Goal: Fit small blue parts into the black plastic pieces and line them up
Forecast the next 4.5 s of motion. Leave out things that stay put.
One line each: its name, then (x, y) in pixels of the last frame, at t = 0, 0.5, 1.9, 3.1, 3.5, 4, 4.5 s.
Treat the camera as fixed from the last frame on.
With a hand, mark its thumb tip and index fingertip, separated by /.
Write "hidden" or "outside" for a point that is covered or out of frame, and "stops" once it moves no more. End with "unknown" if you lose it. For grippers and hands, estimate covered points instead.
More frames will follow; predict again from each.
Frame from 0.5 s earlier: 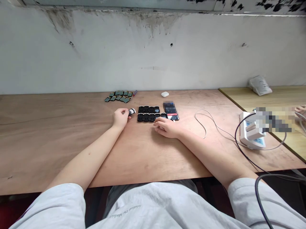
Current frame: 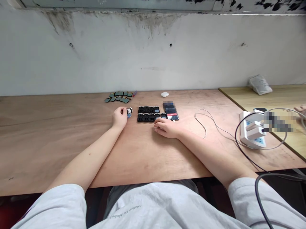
black plastic piece: (129, 111) (134, 111) (137, 109) (141, 110) stops
black plastic piece with blue insert: (164, 116) (164, 116) (164, 116) (163, 117) (162, 118) (151, 133) (154, 128)
left hand: (125, 109)/(127, 109) (134, 114)/(136, 113) (135, 114)/(137, 113) (131, 114)/(133, 115) (132, 113)/(134, 114) (140, 120)/(143, 120) (153, 133)/(156, 128)
right hand: (156, 130)/(154, 129) (156, 130)/(155, 130) (156, 130)/(155, 130) (160, 121)/(164, 120) (158, 123)/(161, 125) (155, 132)/(155, 132) (155, 128)/(153, 127)

